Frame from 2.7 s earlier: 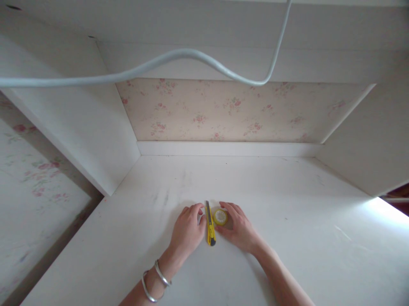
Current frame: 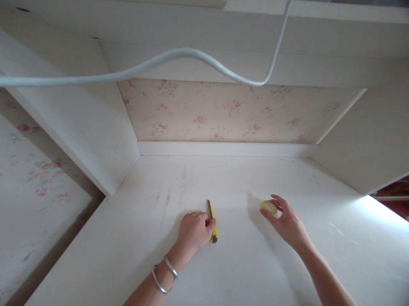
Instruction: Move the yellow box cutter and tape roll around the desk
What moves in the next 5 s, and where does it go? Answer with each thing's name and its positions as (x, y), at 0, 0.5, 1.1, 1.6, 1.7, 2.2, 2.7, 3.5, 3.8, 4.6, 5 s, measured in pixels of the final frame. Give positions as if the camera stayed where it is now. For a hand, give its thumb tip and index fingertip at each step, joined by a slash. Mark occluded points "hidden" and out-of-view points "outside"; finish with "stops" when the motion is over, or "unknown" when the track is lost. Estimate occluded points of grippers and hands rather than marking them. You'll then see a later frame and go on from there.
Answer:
yellow box cutter: (212, 222) (212, 221) (266, 219) (273, 223) stops
yellow tape roll: (269, 208) (282, 215) stops
left hand: (214, 217)/(208, 226) (220, 225)/(209, 230) (275, 228)/(264, 229) (279, 229)/(257, 231) (254, 223)/(241, 234) (205, 205)/(208, 221) (208, 209)/(211, 224) stops
right hand: (263, 209)/(270, 196) (275, 216)/(283, 204) (313, 218)/(306, 216) (317, 220)/(309, 218) (314, 222)/(307, 219) (202, 200)/(198, 212) (204, 205)/(202, 218) (205, 206)/(200, 217) (204, 207)/(200, 218) (206, 205)/(202, 219) (207, 205)/(198, 216)

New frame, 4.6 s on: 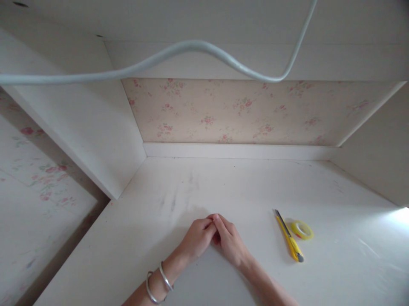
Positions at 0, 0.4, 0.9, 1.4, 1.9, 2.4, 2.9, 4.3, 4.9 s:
yellow box cutter: (289, 237) (289, 237) (289, 237) (289, 237) (289, 237) (289, 237) (289, 237) (289, 237) (225, 215)
yellow tape roll: (302, 229) (302, 229) (302, 229) (302, 229) (302, 229) (302, 229) (302, 229) (302, 229) (235, 222)
left hand: (218, 220)/(220, 237) (219, 220)/(221, 239) (219, 221)/(221, 239) (219, 220)/(221, 239) (219, 219)/(223, 239) (219, 220)/(223, 239) (219, 220)/(223, 239) (227, 231)/(215, 247) (227, 245)/(228, 225)
right hand: (215, 215)/(210, 231) (216, 215)/(206, 226) (216, 216)/(206, 227) (215, 216)/(209, 231) (214, 217)/(209, 232) (213, 218)/(209, 230) (213, 218)/(210, 231) (313, 236)/(313, 225) (233, 228)/(231, 213)

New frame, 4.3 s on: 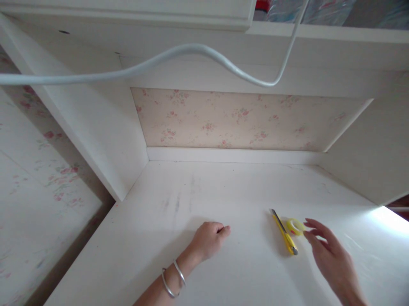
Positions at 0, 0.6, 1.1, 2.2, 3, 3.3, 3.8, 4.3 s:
yellow box cutter: (284, 233) (226, 215) (205, 203) (167, 181) (162, 182) (165, 180) (166, 171) (163, 175)
yellow tape roll: (295, 227) (236, 220) (212, 211) (165, 188) (163, 189) (164, 189) (166, 179) (167, 179)
left hand: (230, 227)/(219, 243) (231, 241)/(230, 223) (207, 222)/(213, 207) (169, 192)/(170, 185) (164, 174)/(166, 175) (164, 184)/(166, 174) (167, 176)/(167, 168) (202, 193)/(202, 183)
right hand: (305, 230)/(305, 221) (235, 226)/(232, 212) (215, 220)/(214, 203) (224, 213)/(220, 204) (224, 208)/(220, 203) (224, 208)/(220, 204) (224, 208)/(220, 204) (220, 212)/(216, 212)

